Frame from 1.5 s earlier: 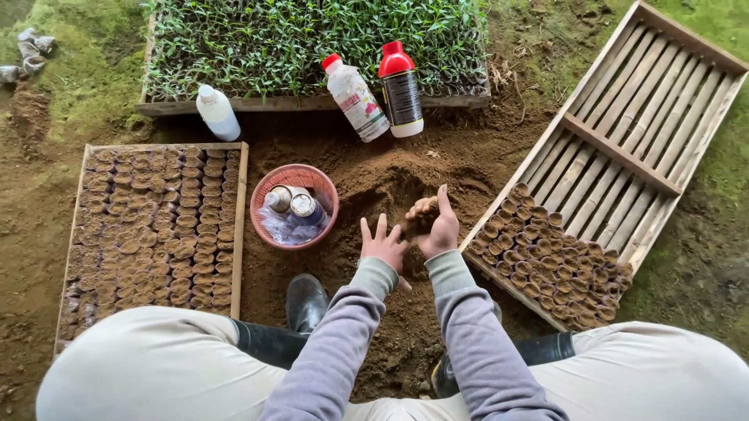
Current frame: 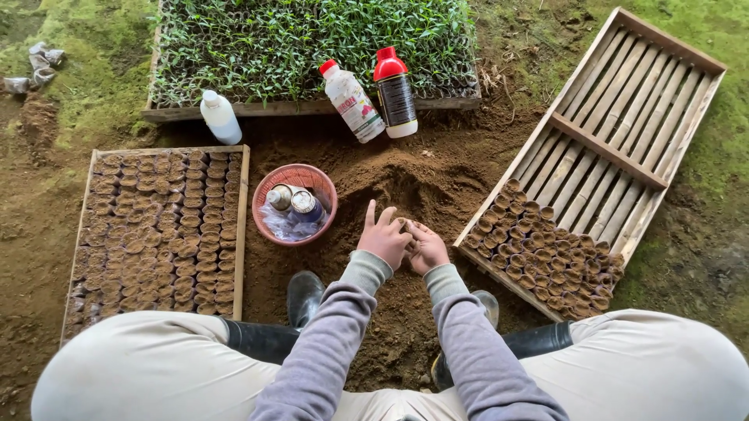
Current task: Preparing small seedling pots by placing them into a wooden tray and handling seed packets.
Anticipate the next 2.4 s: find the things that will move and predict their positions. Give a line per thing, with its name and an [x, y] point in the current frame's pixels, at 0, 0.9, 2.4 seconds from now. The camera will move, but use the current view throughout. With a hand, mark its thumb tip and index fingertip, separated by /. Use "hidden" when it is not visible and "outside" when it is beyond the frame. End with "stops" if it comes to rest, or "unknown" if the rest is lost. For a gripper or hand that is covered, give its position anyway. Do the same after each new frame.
left hand: [406, 252]/[405, 238] [416, 274]/[405, 242] [409, 278]/[399, 241]
right hand: [408, 221]/[407, 221] [413, 231]/[409, 232] [414, 190]/[399, 213]

